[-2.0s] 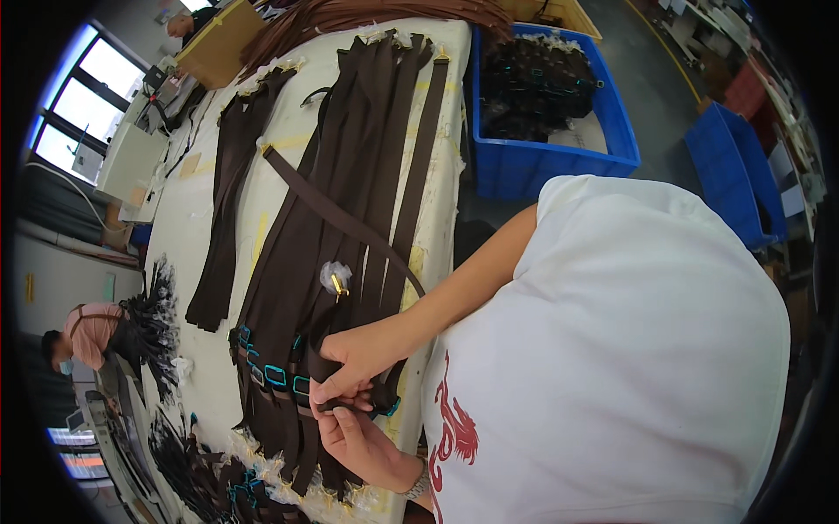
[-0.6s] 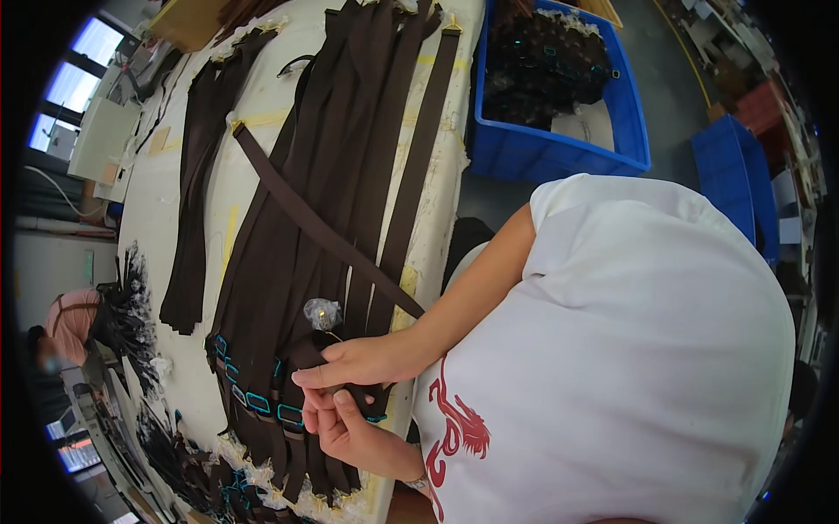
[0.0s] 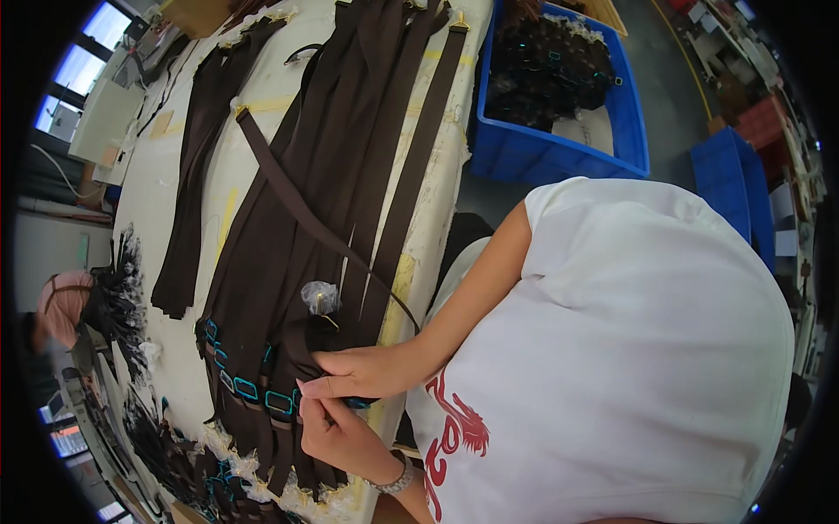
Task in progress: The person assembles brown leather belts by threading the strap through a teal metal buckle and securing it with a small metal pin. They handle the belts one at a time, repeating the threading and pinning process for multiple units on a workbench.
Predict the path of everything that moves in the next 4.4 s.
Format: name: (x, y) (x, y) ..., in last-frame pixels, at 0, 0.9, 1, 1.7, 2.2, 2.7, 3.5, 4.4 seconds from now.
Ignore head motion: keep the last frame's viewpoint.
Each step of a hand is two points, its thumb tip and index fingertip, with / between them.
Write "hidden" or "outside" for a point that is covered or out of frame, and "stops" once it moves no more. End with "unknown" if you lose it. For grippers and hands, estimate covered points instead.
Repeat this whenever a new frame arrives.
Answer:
brown belt with teal buckle: (387, 288) (401, 260) (402, 269) (334, 306) (335, 296) (360, 278) (360, 365) (388, 223)
left hand: (320, 390)/(324, 389) (312, 477)/(340, 470) (308, 493)/(323, 475) (330, 493)/(338, 469) (338, 434)/(331, 431) (374, 457)/(319, 426) (379, 464)/(374, 452) (349, 426)/(360, 436)
right hand: (307, 389)/(341, 389) (362, 436)/(338, 414) (370, 446)/(352, 423) (379, 450)/(378, 425) (345, 432)/(327, 422) (369, 460)/(394, 436) (367, 438)/(397, 397) (366, 419)/(354, 399)

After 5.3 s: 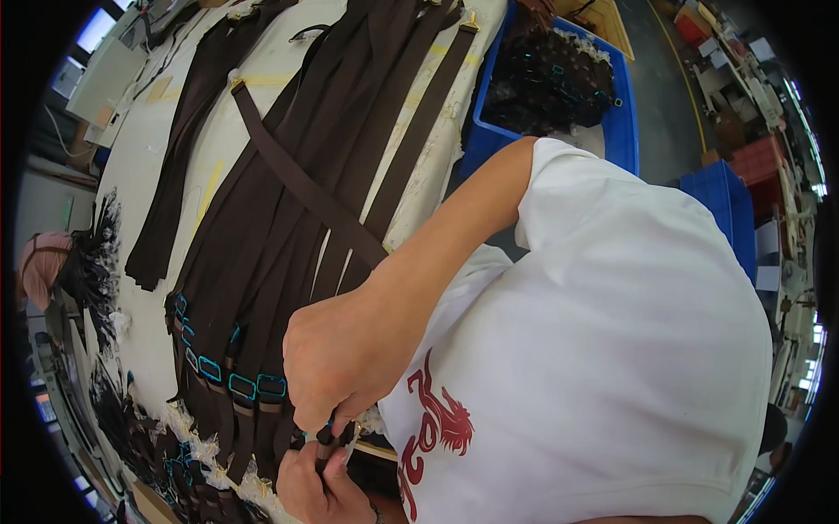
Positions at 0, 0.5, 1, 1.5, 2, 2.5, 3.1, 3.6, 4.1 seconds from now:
brown belt with teal buckle: (371, 252) (274, 283) (219, 187) (223, 221) (234, 253) (234, 253) hidden hidden hidden
long brown strap: hidden hidden hidden hidden (183, 148) (172, 124) (181, 113) (266, 96) (260, 108)
left hand: (325, 446)/(308, 443) (211, 500)/(228, 511) (190, 444)/(203, 462) (205, 429)/(208, 437) (225, 500)/(222, 500) (208, 496)/(204, 497) (170, 446)/(164, 442) (218, 235)/(224, 224) (162, 370)/(164, 350)
right hand: (347, 434)/(335, 404) (296, 256)/(317, 238) outside (183, 203)/(177, 202) (179, 247)/(163, 241) (101, 121)/(106, 117) (77, 322)/(65, 295) (99, 306)/(103, 287) (141, 435)/(153, 406)

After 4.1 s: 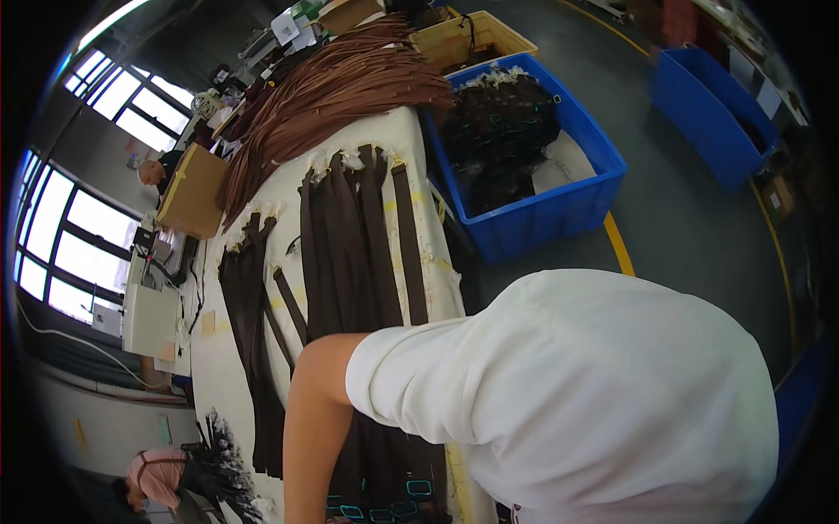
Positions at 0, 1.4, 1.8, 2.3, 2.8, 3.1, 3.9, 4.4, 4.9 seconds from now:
long brown strap: (302, 327) (442, 438) (456, 441) (482, 483) (416, 518) (423, 517) (412, 500) (425, 503) (446, 512)
short brown strap with teal buckle: hidden outside outside outside outside outside (477, 513) (474, 518) outside
left hand: (314, 521)/(311, 508) outside outside outside outside outside outside (472, 521)/(432, 522) (475, 523)/outside
right hand: outside outside outside outside outside outside/(428, 519) (430, 521)/(435, 514) (434, 520)/(453, 509) (452, 519)/(479, 514)

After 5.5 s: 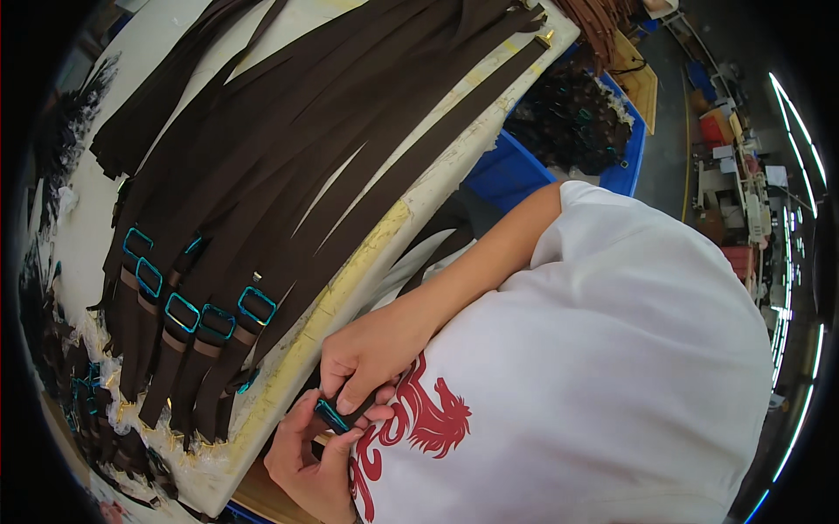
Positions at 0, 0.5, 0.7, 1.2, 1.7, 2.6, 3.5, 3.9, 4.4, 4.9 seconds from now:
long brown strap: (426, 266) (421, 269) (428, 264) (424, 260) (315, 391) (401, 275) (389, 278) (404, 284) stops
short brown strap with teal buckle: (328, 430) (319, 437) (312, 440) (320, 455) (318, 440) (353, 427) (344, 432) (328, 431) (336, 434) (338, 431)
left hand: (346, 434)/(314, 398) (334, 427)/(289, 390) (328, 439)/(284, 396) (277, 478)/(262, 446) (261, 474)/(263, 469) (346, 423)/(347, 435) (330, 431)/(329, 433) (321, 424)/(312, 412) (319, 421)/(321, 420) (321, 420)/(324, 417)
right hand: (346, 411)/(371, 422) (325, 406)/(304, 385) (330, 426)/(313, 416) (337, 463)/(293, 438) (344, 426)/(309, 401) (363, 409)/(349, 396) (377, 434)/(317, 423) (361, 427)/(317, 403) (366, 430)/(320, 401) (364, 426)/(322, 396)

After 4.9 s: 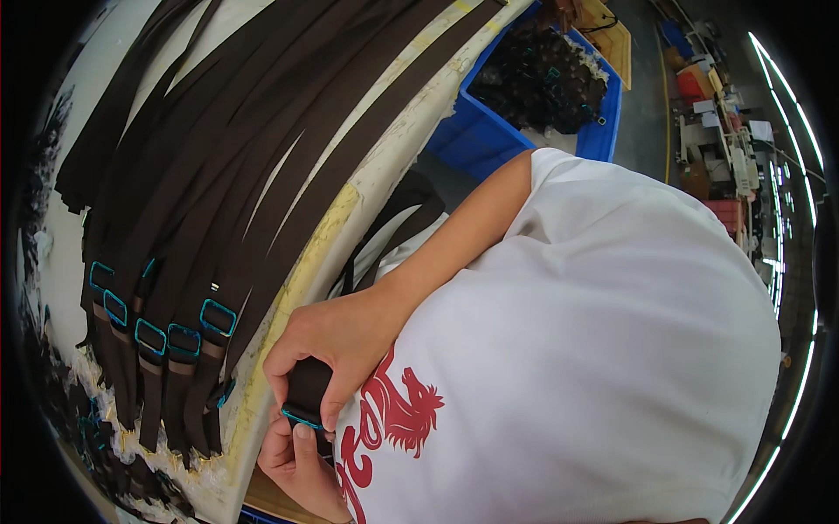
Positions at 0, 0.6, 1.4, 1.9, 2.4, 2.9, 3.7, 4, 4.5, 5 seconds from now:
long brown strap: (372, 269) (373, 268) (271, 448) (272, 383) (293, 326) (291, 335) (305, 331) (309, 334) (290, 370) (289, 369)
short brown strap with teal buckle: (317, 435) (306, 443) (307, 404) (176, 374) (165, 306) (182, 280) (183, 302) (187, 311) (182, 303) (181, 299)
left hand: (300, 424)/(304, 420) (284, 429)/(266, 411) (247, 498)/(273, 480) (228, 431)/(244, 406) (219, 364)/(238, 350) (223, 369)/(235, 352) (236, 381)/(236, 352) (228, 377)/(235, 352) (240, 351)/(248, 344) (243, 359)/(242, 372)
right hand: (339, 429)/(294, 401) (336, 430)/(299, 399) (340, 410)/(296, 389) (140, 346)/(108, 344) (163, 321)/(194, 364) (172, 280)/(165, 306) (199, 377)/(218, 368) (203, 380)/(225, 374) (162, 324)/(225, 371) (167, 317)/(224, 368)

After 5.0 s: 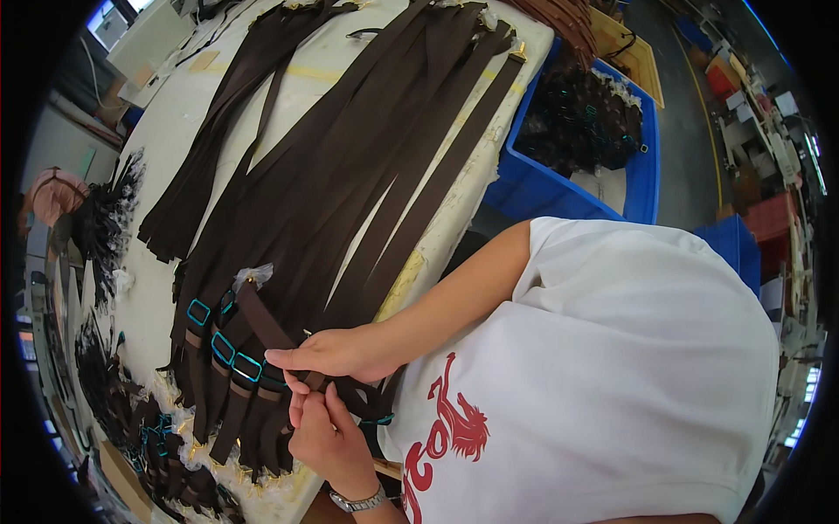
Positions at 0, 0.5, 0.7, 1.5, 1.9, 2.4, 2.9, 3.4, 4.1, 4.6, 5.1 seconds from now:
long brown strap: (364, 397) (351, 397) (376, 403) (421, 294) (421, 292) (364, 330) (368, 414) (426, 303) (412, 419) (424, 419) (422, 306)
short brown strap with teal buckle: (275, 338) (272, 329) (275, 365) (236, 371) (240, 389) (172, 333) (352, 470) (385, 468) (377, 459) (384, 473) (385, 464)
left hand: (326, 389)/(324, 399) (289, 381)/(280, 370) (310, 425)/(286, 413) (224, 387)/(232, 405) (212, 399)/(207, 393) (130, 318)/(130, 361) (298, 492)/(315, 510) (394, 475)/(378, 466) (411, 444)/(367, 422) (413, 470)/(386, 447) (397, 468)/(381, 467)
right hand: (264, 350)/(309, 393) (266, 360)/(290, 392) (278, 394)/(317, 417) (252, 414)/(281, 384) (259, 415)/(264, 396) (220, 337)/(222, 312) (394, 457)/(399, 423) (418, 463)/(412, 443) (390, 449)/(420, 438) (427, 427)/(463, 407) (414, 465)/(431, 444)

